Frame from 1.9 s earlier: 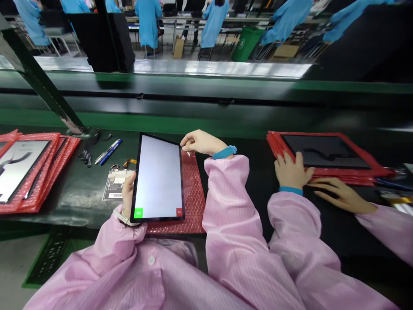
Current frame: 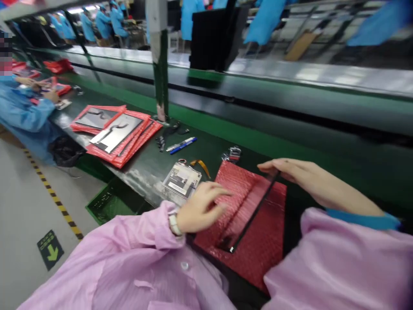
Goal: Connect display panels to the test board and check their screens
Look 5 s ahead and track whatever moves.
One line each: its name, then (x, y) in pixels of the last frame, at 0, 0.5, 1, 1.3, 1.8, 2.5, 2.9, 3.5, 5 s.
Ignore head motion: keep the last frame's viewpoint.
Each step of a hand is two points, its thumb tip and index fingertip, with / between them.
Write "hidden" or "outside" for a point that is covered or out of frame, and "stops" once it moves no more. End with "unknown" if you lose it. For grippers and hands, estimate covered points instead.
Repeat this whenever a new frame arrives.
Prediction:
display panel with flex cable: (252, 211) (256, 215) (259, 218) (267, 212) (237, 204) (239, 198) (239, 198) (239, 198) (214, 178)
red bubble wrap sleeve: (244, 222) (244, 222) (244, 222) (244, 222) (244, 222) (244, 222) (244, 222) (244, 222) (192, 225)
orange test board ribbon cable: (202, 166) (202, 166) (202, 166) (202, 166) (202, 166) (210, 172) (209, 179) hidden (189, 151)
left hand: (227, 202)/(232, 192) (194, 194)/(199, 191) (194, 203)/(201, 192) (198, 217)/(206, 212) (201, 204)/(208, 203) (215, 169)/(211, 172) (206, 182)/(204, 182) (210, 180)/(205, 184) (189, 193)/(195, 183)
right hand: (270, 164)/(259, 169) (280, 158)/(273, 168) (293, 168)/(288, 164) (312, 175)/(310, 158) (251, 174)/(256, 174) (213, 178)/(214, 182) (217, 183)/(219, 189) (211, 183)/(213, 190) unknown

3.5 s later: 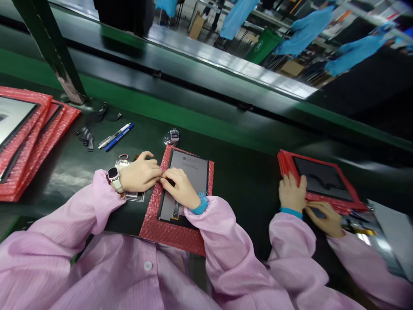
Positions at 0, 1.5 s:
display panel with flex cable: (186, 185) (165, 190)
red bubble wrap sleeve: (171, 226) (168, 235)
left hand: (159, 176)/(155, 181) (142, 215)/(145, 191)

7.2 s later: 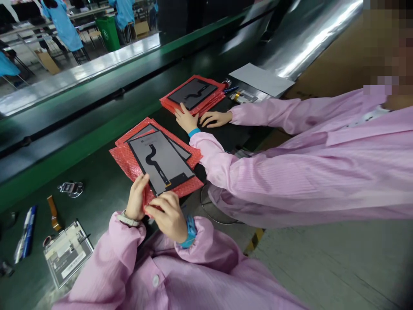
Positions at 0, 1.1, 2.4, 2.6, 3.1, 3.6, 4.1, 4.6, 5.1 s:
display panel with flex cable: hidden (128, 220) (119, 212) stops
blue marker pen: (30, 231) (30, 231) (31, 238) (8, 239) (147, 239) (139, 230) (131, 221) (126, 222) (206, 184)
right hand: (153, 206)/(145, 206) (152, 225)/(150, 207) (155, 219)/(149, 216) (149, 244)/(140, 238) (136, 243)/(144, 259) unknown

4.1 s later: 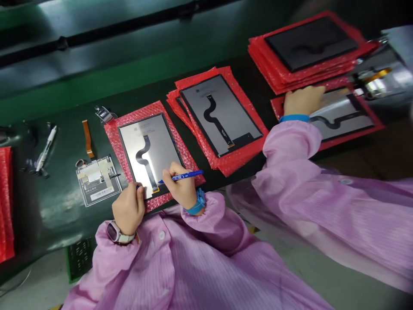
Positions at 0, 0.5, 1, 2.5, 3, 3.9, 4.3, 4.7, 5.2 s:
blue marker pen: (183, 177) (177, 177) (336, 174) (189, 236) (173, 220) (52, 146) (75, 150) stops
orange test board ribbon cable: (88, 139) (88, 139) (88, 139) (88, 139) (88, 139) (88, 139) (81, 135) (71, 136) (68, 135)
left hand: (141, 187)/(141, 188) (140, 187)/(141, 188) (136, 184)/(136, 184) (154, 248)/(164, 226) (153, 225)/(160, 199) (50, 153)/(45, 149) (90, 148)/(85, 138) (75, 140)/(58, 131) (69, 135)/(82, 135)
right hand: (164, 170)/(174, 181) (163, 172)/(172, 181) (297, 141)/(279, 144) (152, 247)/(108, 246) (168, 210)/(127, 210) (132, 131)/(129, 126) (132, 149)/(130, 137) (137, 163)/(132, 142) (143, 146)/(138, 126)

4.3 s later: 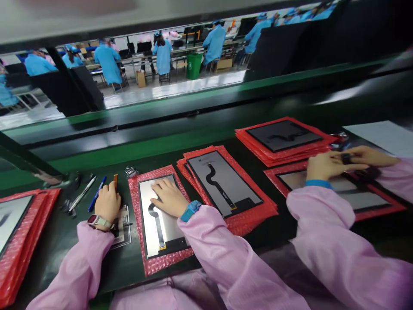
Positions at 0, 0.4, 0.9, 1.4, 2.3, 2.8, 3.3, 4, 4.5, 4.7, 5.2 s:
orange test board ribbon cable: (116, 182) (110, 182) (110, 181) (139, 198) (145, 213) (146, 212) (146, 213) (141, 219) (140, 216) (135, 211) (123, 210)
left hand: (119, 193)/(117, 184) (113, 185)/(104, 177) (112, 182)/(119, 182) (139, 198)/(141, 199) (145, 210)/(142, 216) (145, 210)/(142, 216) (146, 211)/(142, 217) (149, 217)/(144, 222) (147, 217)/(145, 219) (139, 209)/(141, 206) (126, 244)/(127, 230)
right hand: (151, 199)/(151, 188) (153, 212)/(152, 192) (160, 197)/(159, 181) (151, 201)/(154, 213) (147, 212)/(152, 218) (147, 213)/(152, 218) (147, 212)/(152, 217) (147, 220)/(154, 220) (145, 221)/(150, 219) (144, 216)/(145, 208) (159, 189)/(155, 179)

